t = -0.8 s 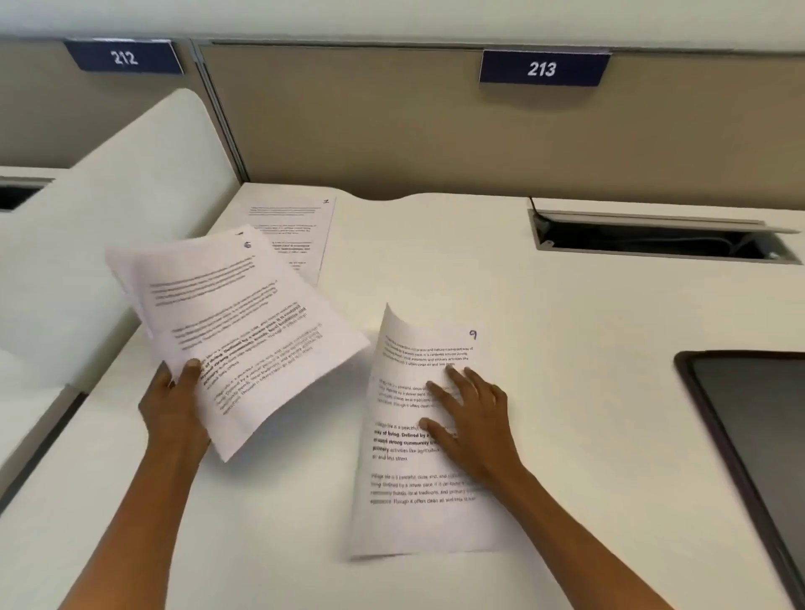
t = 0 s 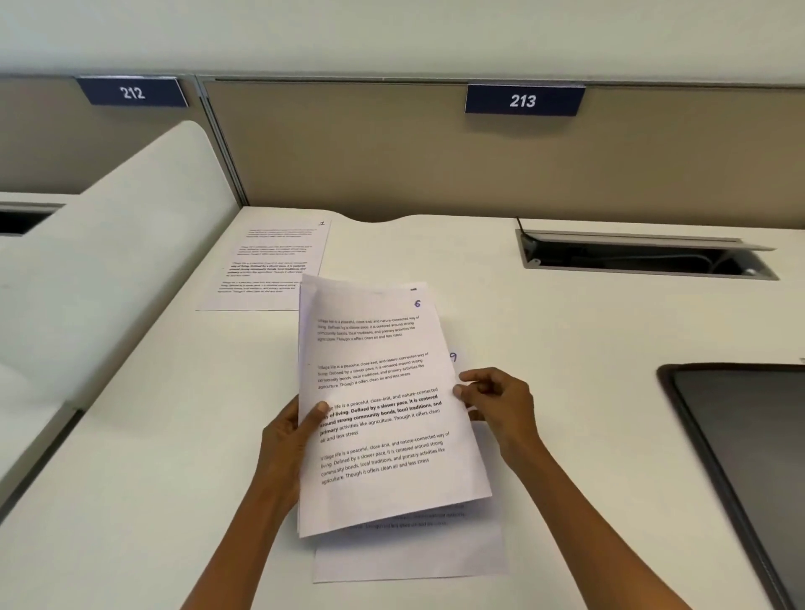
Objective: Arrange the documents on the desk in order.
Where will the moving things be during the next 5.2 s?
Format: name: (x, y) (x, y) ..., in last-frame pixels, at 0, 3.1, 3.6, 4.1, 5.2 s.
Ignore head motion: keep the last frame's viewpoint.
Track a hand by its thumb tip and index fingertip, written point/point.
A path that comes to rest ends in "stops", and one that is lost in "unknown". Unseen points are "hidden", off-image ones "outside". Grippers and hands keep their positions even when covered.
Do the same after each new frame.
printed sheet numbered 9: (409, 547) hidden (484, 459) (457, 466) (445, 382)
printed sheet numbered 6: (384, 405) (184, 416) stops
printed sheet numbered 4: hidden (358, 312) (321, 350) (347, 337) (408, 276)
left hand: (331, 407)/(330, 391) (328, 336)/(330, 327) (283, 369)/(280, 363) (303, 351)/(300, 343) (317, 313)/(316, 311)

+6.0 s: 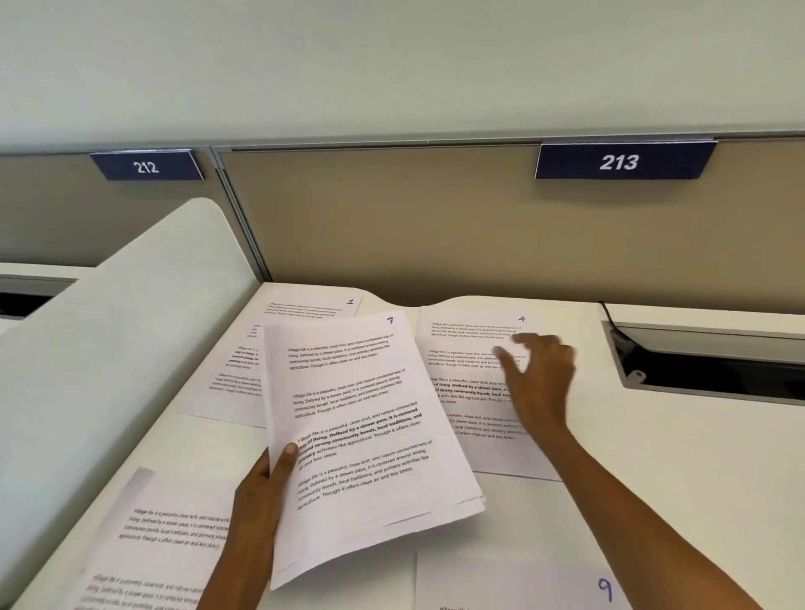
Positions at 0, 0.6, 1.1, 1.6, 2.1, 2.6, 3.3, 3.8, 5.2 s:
printed sheet numbered 6: (151, 547) (151, 547) (151, 547) (151, 547) (151, 547) outside outside outside (177, 523)
printed sheet numbered 4: (484, 387) (487, 367) stops
printed sheet numbered 7: (362, 434) (376, 429) (479, 456) outside outside outside outside outside outside
printed sheet numbered 5: hidden hidden (226, 444) outside outside outside (167, 601) outside outside
left hand: (294, 440)/(292, 432) (308, 435)/(307, 427) (171, 496)/(182, 482) outside outside outside outside outside outside/(217, 579)
right hand: (495, 351)/(512, 343) (434, 402)/(449, 391) (533, 459)/(548, 464) (482, 585)/(497, 592) outside outside outside outside (439, 579)/(447, 558)

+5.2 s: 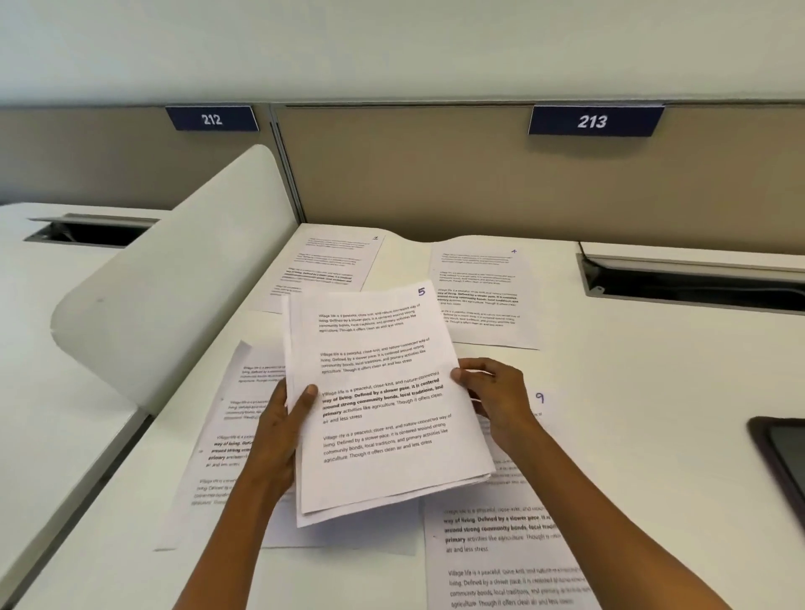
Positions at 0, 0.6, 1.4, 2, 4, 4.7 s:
printed sheet numbered 5: (380, 396) (546, 310) (587, 278) (566, 301) (556, 292) (556, 292)
printed sheet numbered 3: hidden (378, 364) (447, 332) (456, 334) (430, 290) (449, 290)
printed sheet numbered 10: hidden hidden hidden hidden (317, 264) (360, 284)
left hand: (316, 388)/(314, 368) (334, 356)/(330, 345) (414, 302)/(409, 305) (422, 305)/(417, 303) (301, 287)/(298, 290) (321, 292)/(317, 297)
right hand: (450, 375)/(455, 366) (611, 290)/(612, 288) (639, 236)/(635, 233) (597, 285)/(601, 282) (467, 248)/(471, 251) (474, 271)/(488, 269)

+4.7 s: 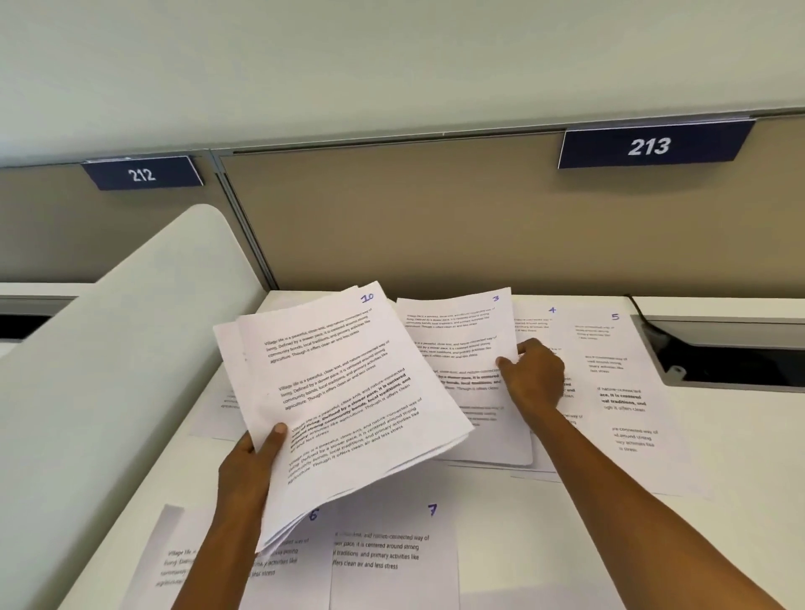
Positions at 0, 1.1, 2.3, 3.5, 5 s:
printed sheet numbered 10: (342, 396) (495, 440) outside outside outside
printed sheet numbered 8: hidden (335, 458) outside outside outside
left hand: (283, 421)/(281, 422) (307, 471)/(300, 455) outside outside outside
right hand: (501, 357)/(519, 351) (550, 424)/(565, 416) outside outside outside

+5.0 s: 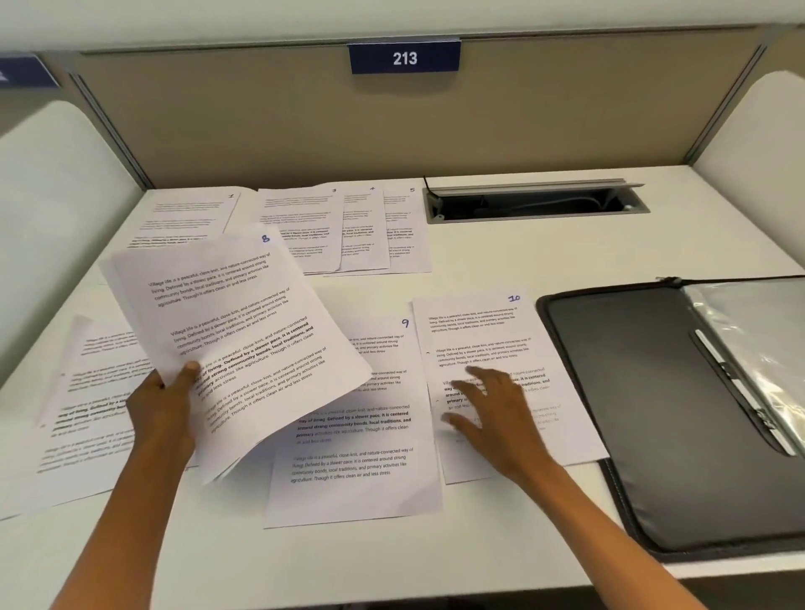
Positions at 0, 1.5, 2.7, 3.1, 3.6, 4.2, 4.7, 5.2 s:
printed sheet numbered 9: (358, 425) (411, 409) (422, 464) stops
printed sheet numbered 8: (239, 340) (256, 343) (371, 379) (379, 364) (322, 369) (343, 353) (359, 350) (351, 362)
printed sheet numbered 2: (220, 473) hidden (252, 385) (86, 368) (193, 383) (175, 391) (172, 400) (175, 404)
left hand: (200, 362)/(192, 357) (217, 360)/(210, 356) (239, 382)/(239, 379) (71, 413)/(78, 420) (127, 386)/(122, 387) (254, 348)/(251, 349) (271, 357)/(268, 351) (273, 358)/(264, 357)
right hand: (441, 412)/(453, 386) (471, 438)/(482, 429) (429, 352)/(436, 355) (431, 325)/(435, 327) (374, 328)/(377, 327) (391, 315)/(394, 315) (406, 311)/(410, 312) (401, 323)/(404, 322)

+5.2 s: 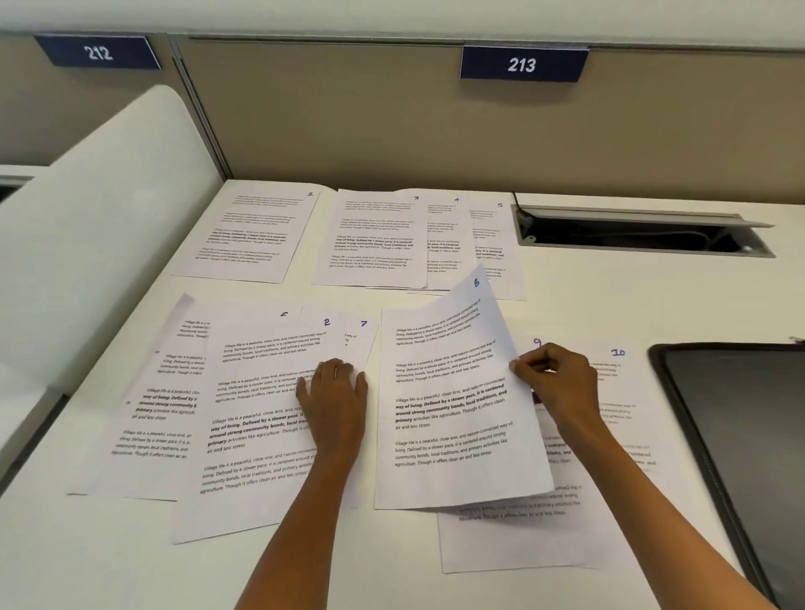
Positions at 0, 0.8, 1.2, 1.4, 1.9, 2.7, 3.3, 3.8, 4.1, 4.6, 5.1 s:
printed sheet numbered 7: (358, 342) (358, 342) (368, 377) (367, 376) (366, 366) (376, 363) stops
printed sheet numbered 8: (455, 402) (452, 395) (466, 384) (470, 386) (442, 390) (424, 405) stops
printed sheet numbered 2: (262, 421) (271, 424) (271, 424) (271, 424) (271, 424) (262, 420) (294, 427) (306, 415) (321, 411) (333, 402) (350, 256)
left hand: (359, 380)/(349, 377) (383, 344)/(370, 312) (374, 332)/(370, 314) (375, 330)/(374, 319) (369, 311)/(364, 307) (359, 407)/(351, 381) (365, 384)/(346, 358) (258, 426)/(230, 422) (280, 418)/(232, 408) (254, 412)/(225, 420) (266, 286)/(249, 271)
right hand: (512, 364)/(518, 365) (512, 364)/(518, 366) (519, 357)/(527, 358) (522, 360)/(530, 361) (492, 364)/(500, 365) (456, 386)/(467, 390) (456, 385)/(472, 373) (398, 377)/(417, 361) (354, 410)/(387, 370) (377, 389)/(399, 358) (394, 236)/(407, 230)

